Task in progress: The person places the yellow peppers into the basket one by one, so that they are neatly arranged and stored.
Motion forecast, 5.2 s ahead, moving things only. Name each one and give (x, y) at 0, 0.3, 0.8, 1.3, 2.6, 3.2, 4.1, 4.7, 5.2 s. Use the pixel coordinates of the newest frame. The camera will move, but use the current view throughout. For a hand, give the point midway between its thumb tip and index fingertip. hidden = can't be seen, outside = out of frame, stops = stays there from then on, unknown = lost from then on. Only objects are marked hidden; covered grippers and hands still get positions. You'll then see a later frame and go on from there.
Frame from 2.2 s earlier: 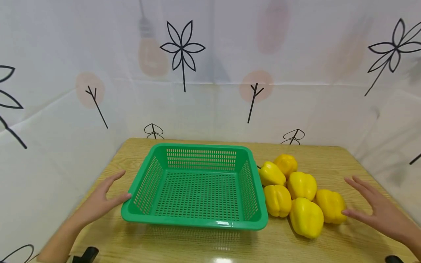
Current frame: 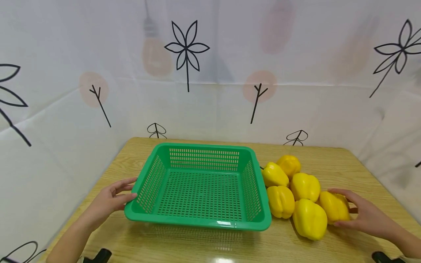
yellow bell pepper: (334, 207) (334, 208) (335, 204) (336, 199) (322, 181) (309, 175) (284, 169) (271, 166) (259, 161)
right hand: (338, 207) (338, 207) (340, 203) (343, 197) (329, 181) (315, 175) (292, 169) (277, 165) (265, 160)

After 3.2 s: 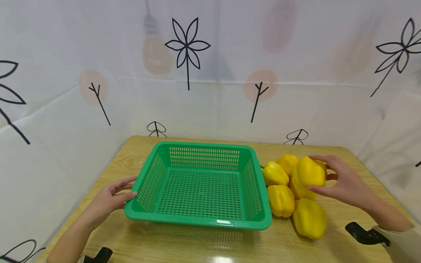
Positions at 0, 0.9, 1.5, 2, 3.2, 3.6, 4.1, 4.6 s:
yellow bell pepper: (310, 175) (285, 168) (271, 165) (260, 160) (225, 152) (213, 151) (200, 151) (189, 152)
right hand: (316, 174) (292, 168) (277, 164) (266, 159) (229, 152) (217, 151) (203, 150) (191, 152)

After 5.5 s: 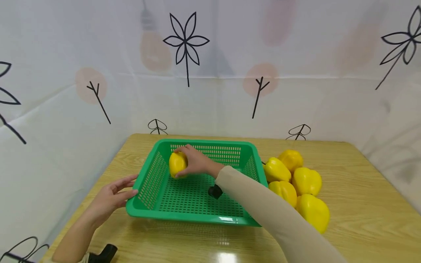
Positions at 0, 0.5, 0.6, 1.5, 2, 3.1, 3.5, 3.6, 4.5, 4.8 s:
right hand: (179, 164) (181, 167) (184, 166) (188, 156) (192, 154) (221, 150) (234, 150) (240, 150) (270, 151) (278, 151)

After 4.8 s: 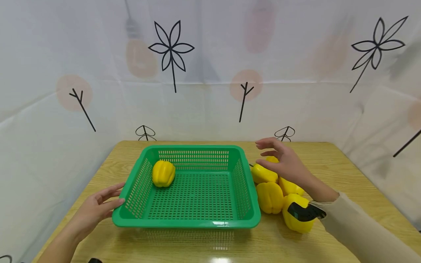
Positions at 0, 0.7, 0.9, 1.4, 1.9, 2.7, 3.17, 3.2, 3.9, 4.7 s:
yellow bell pepper: (290, 186) (290, 186) (290, 186) (290, 186) (290, 186) (290, 186) (292, 181) (292, 181) (293, 181) (296, 177)
right hand: (264, 153) (280, 157) (284, 158) (290, 160) (297, 166) (300, 175) (298, 177) (298, 177) (300, 175) (304, 169)

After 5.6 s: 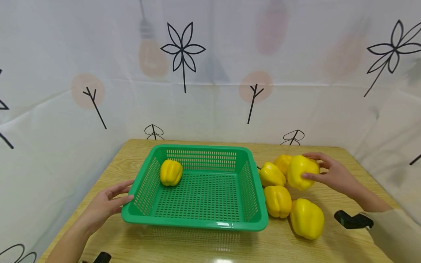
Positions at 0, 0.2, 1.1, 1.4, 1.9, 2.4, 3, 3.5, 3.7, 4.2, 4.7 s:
yellow bell pepper: (303, 172) (299, 171) (279, 167) (272, 165) (258, 163) (246, 162) (232, 160) (220, 159) (215, 160) (207, 161) (200, 163)
right hand: (311, 165) (307, 164) (285, 160) (279, 158) (264, 156) (251, 155) (235, 154) (224, 153) (218, 155) (209, 155) (202, 157)

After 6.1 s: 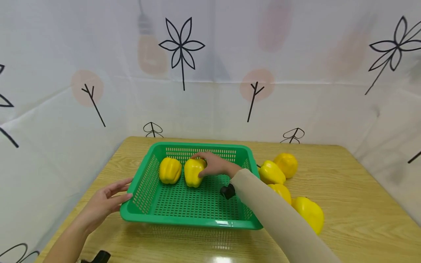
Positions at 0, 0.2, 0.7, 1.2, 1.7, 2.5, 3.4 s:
right hand: (200, 168) (198, 168) (196, 166) (199, 156) (202, 154) (216, 159) (244, 165)

